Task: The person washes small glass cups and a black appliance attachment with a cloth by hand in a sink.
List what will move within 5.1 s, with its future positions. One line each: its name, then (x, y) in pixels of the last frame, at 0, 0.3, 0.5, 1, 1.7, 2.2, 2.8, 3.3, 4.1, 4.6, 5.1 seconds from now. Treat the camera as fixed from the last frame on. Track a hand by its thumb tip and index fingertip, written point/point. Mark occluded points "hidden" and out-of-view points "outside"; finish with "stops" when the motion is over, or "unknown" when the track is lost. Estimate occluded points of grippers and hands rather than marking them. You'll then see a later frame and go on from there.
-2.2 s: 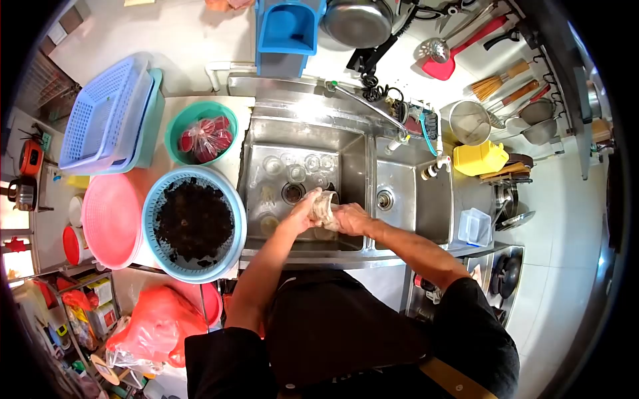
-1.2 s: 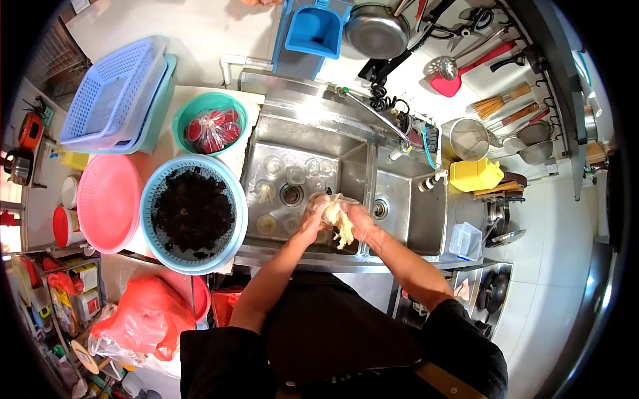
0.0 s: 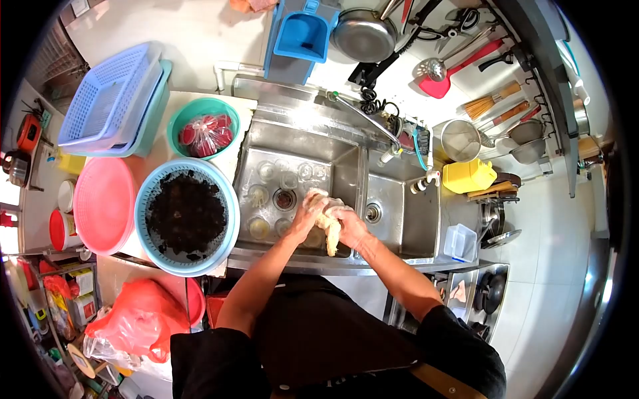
pale yellow dishcloth: (330, 225) (331, 218) (329, 211) (334, 214) (326, 209) (327, 202) (341, 189) (339, 176) (331, 199) (334, 196) (331, 204)
small glass cup: (318, 203) (320, 218) (320, 205) (315, 219) (316, 208) (317, 206) (319, 199) (325, 209) (326, 200) (328, 197) (319, 199)
left hand: (326, 200)/(327, 194) (328, 199)/(335, 211) (325, 191)/(329, 196) (318, 200)/(329, 213) (316, 187)/(326, 192) (318, 186)/(331, 198) (306, 180)/(325, 188) (319, 192)/(328, 198) (322, 198)/(325, 185) (318, 191)/(326, 181) (318, 201)/(316, 189)
right hand: (332, 214)/(326, 207) (338, 238)/(331, 233) (325, 226)/(319, 221) (330, 233)/(322, 226) (324, 218)/(316, 213) (336, 216)/(335, 213) (353, 198)/(345, 182) (339, 185)/(339, 168) (340, 197)/(342, 196) (336, 202)/(342, 199) (340, 214)/(335, 200)

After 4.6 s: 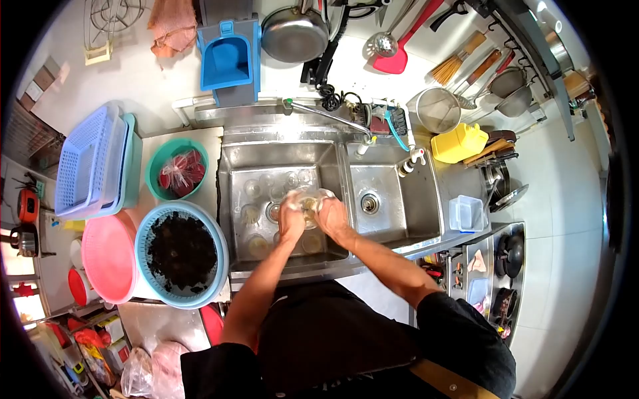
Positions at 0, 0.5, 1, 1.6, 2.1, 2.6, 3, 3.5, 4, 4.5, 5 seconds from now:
pale yellow dishcloth: (312, 203) (309, 213) (306, 220) (311, 227) (306, 218) (302, 220) (309, 220) (310, 215) (335, 219) (330, 228) (336, 226)
small glass cup: (307, 206) (298, 210) (296, 210) (297, 208) (297, 206) (299, 219) (301, 212) (305, 212) (275, 222) (277, 220) (275, 216)
left hand: (295, 203)/(300, 191) (297, 213)/(293, 200) (296, 210)/(294, 197) (292, 201)/(299, 196) (292, 198)/(295, 193) (300, 199)/(305, 207) (297, 203)/(298, 200) (305, 198)/(303, 196) (271, 215)/(264, 218) (275, 226)/(265, 218) (315, 211)/(309, 206)
right hand: (314, 210)/(321, 205) (319, 221)/(312, 209) (304, 219)/(299, 218) (296, 218)/(296, 217) (296, 214)/(293, 217) (316, 228)/(317, 225) (300, 212)/(295, 212) (316, 223)/(314, 223) (339, 216)/(331, 213) (328, 226)/(327, 220) (338, 223)/(336, 219)

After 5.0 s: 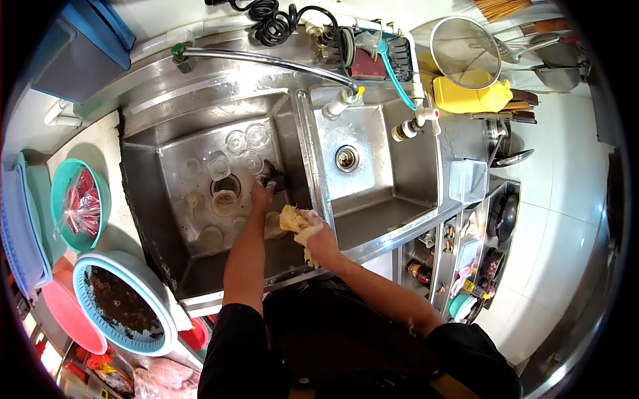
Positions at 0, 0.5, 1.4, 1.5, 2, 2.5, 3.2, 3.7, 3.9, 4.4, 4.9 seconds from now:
pale yellow dishcloth: (301, 227) (276, 225) (280, 241) (284, 241) (262, 253) (262, 266) (279, 242) (305, 182) (319, 113) (226, 264) (273, 225)
black appliance attachment: (273, 179) (258, 226) (245, 307) (245, 312) (247, 292) (238, 292) (242, 268) (248, 263) (235, 244) (231, 236) (226, 212)
long metal swivel faucet spout: (272, 61) (272, 61) (272, 61) (272, 61) (272, 61) (272, 61) (272, 61) (272, 61) (260, 60) (196, 136) (218, 137)
left hand: (274, 182)/(265, 176) (257, 213)/(269, 201) (219, 236)/(258, 231) (214, 238)/(256, 231) (229, 234)/(259, 224) (220, 227)/(252, 221) (249, 224)/(247, 214) (244, 227)/(248, 225) (238, 230)/(235, 222) (233, 220)/(233, 215) (242, 210)/(238, 207)
right hand: (303, 224)/(300, 215) (285, 240)/(281, 220) (276, 251)/(281, 229) (276, 252)/(283, 223) (266, 258)/(266, 249) (246, 264)/(239, 254) (281, 236)/(273, 221) (306, 183)/(298, 162) (324, 106)/(312, 86) (233, 259)/(212, 235) (267, 212)/(262, 206)

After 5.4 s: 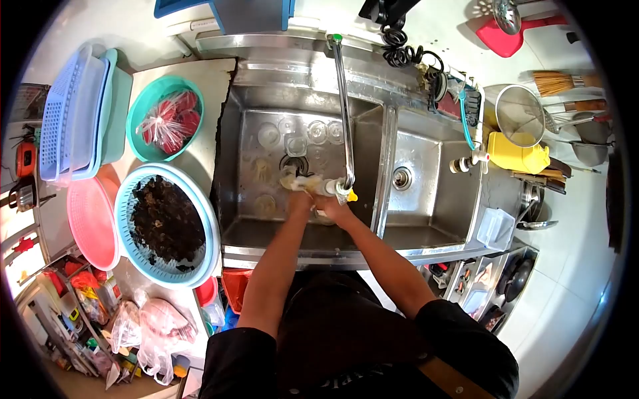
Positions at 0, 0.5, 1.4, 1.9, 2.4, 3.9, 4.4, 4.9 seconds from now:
pale yellow dishcloth: (303, 184) (315, 187) (321, 186) hidden hidden (311, 171) (312, 176) (325, 209)
black appliance attachment: hidden hidden (308, 189) (305, 191) (305, 193) (310, 199) (307, 193) (315, 172)
left hand: (313, 193)/(310, 189) (304, 182)/(293, 184) (292, 173)/(320, 176) (292, 172)/(313, 178) (299, 173)/(316, 191) (301, 181)/(313, 183) (299, 178)/(311, 183) (304, 174)/(321, 173)
right hand: (316, 199)/(316, 192) (320, 190)/(323, 180) (308, 184)/(312, 176) (312, 204)/(313, 200) (314, 194)/(314, 186) (311, 175)/(311, 169) (309, 178)/(312, 172) (308, 190)/(311, 180)

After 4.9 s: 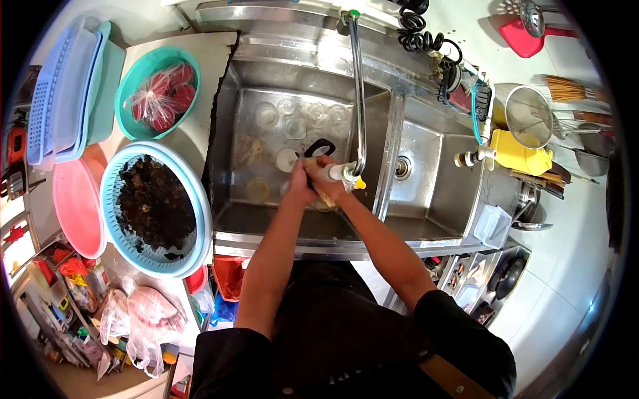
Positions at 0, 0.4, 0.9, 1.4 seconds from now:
pale yellow dishcloth: (324, 196) (322, 197) (315, 166) (332, 193)
black appliance attachment: (316, 156) (304, 157) (301, 171) (313, 176)
left hand: (304, 157)/(322, 157) (287, 155)/(311, 154) (290, 155)/(307, 153) (311, 159)/(316, 160)
right hand: (307, 175)/(311, 164) (307, 185)/(309, 180) (322, 166)/(319, 160) (314, 177)/(314, 168)

